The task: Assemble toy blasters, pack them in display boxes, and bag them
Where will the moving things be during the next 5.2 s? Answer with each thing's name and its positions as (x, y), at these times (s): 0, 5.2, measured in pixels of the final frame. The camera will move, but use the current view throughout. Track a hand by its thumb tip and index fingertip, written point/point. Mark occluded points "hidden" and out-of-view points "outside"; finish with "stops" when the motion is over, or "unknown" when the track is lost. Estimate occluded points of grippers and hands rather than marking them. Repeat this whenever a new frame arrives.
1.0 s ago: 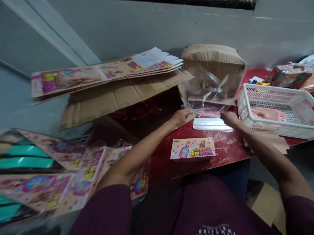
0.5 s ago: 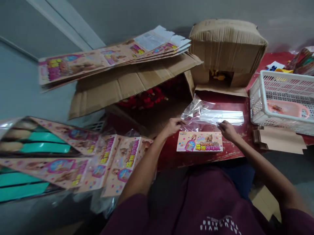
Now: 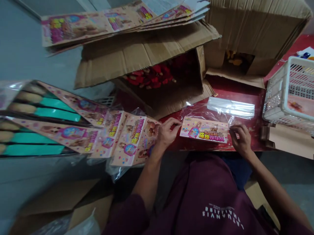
packed pink toy display box: (205, 131) (214, 130)
clear plastic bag: (206, 119) (214, 133)
left hand: (179, 124)/(181, 126) (183, 121)/(198, 125)
right hand: (231, 132)/(230, 130) (240, 135)/(229, 133)

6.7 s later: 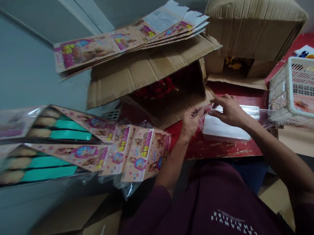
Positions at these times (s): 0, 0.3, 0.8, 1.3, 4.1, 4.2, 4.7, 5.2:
left hand: (206, 109)/(206, 110) (203, 107)/(197, 108) (200, 108)/(202, 108) (204, 110)/(208, 110) (202, 107)/(200, 103) (205, 112)/(200, 103) (197, 110)/(198, 107) (182, 109)/(196, 121)
right hand: (206, 110)/(209, 106) (208, 105)/(213, 111) (210, 103)/(216, 110) (206, 111)/(205, 112) outside (304, 116)/(296, 106) (277, 119)/(269, 117) (272, 134)/(264, 127)

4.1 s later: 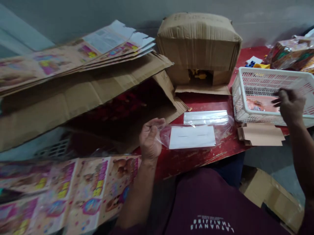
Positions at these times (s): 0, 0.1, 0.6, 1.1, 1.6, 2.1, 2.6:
left hand: (154, 126)/(155, 121) (160, 129)/(156, 121) (154, 127)/(157, 124) (133, 131)/(156, 140) (167, 156)/(160, 150) (171, 150)/(165, 143) (172, 148)/(164, 142)
right hand: (279, 92)/(266, 93) (246, 117)/(242, 108) (228, 123)/(225, 121) (229, 136)/(223, 131) (229, 146)/(224, 143) (220, 141)/(222, 137) (228, 150)/(233, 145)

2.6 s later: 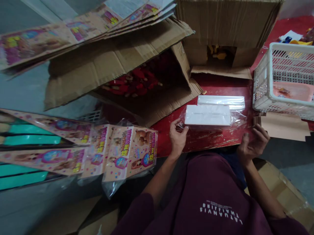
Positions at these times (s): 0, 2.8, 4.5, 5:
packed pink toy display box: (208, 116) (64, 142) (159, 133) (159, 133)
clear plastic bag: (211, 117) (71, 141) (158, 132) (158, 132)
printed display box blank with white inside: (86, 27) (86, 27) hidden outside
left hand: (186, 127)/(179, 120) (130, 160)/(111, 162) (178, 139)/(183, 135) (272, 128)/(270, 94)
right hand: (245, 135)/(252, 129) (116, 151)/(114, 118) unknown

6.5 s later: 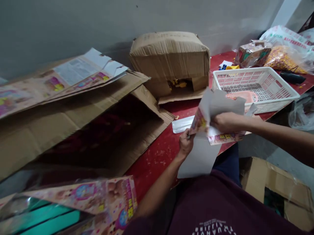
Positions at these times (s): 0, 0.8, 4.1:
printed display box blank with white inside: (211, 134) (186, 137) (192, 144)
right hand: (210, 121)/(215, 124) (195, 116)/(199, 119) (204, 124)/(202, 127)

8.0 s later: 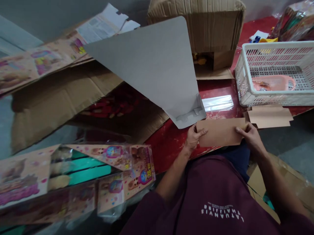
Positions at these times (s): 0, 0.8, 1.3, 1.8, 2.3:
brown cardboard insert: (222, 132) (225, 146) (220, 118) (215, 136) (209, 124)
left hand: (208, 129)/(203, 126) (229, 147)/(226, 137) (212, 117)/(208, 117) (219, 132)/(217, 127) (202, 121)/(203, 115)
right hand: (236, 129)/(238, 126) (233, 142)/(228, 136) (234, 130)/(231, 125) (241, 134)/(247, 121) (224, 136)/(224, 130)

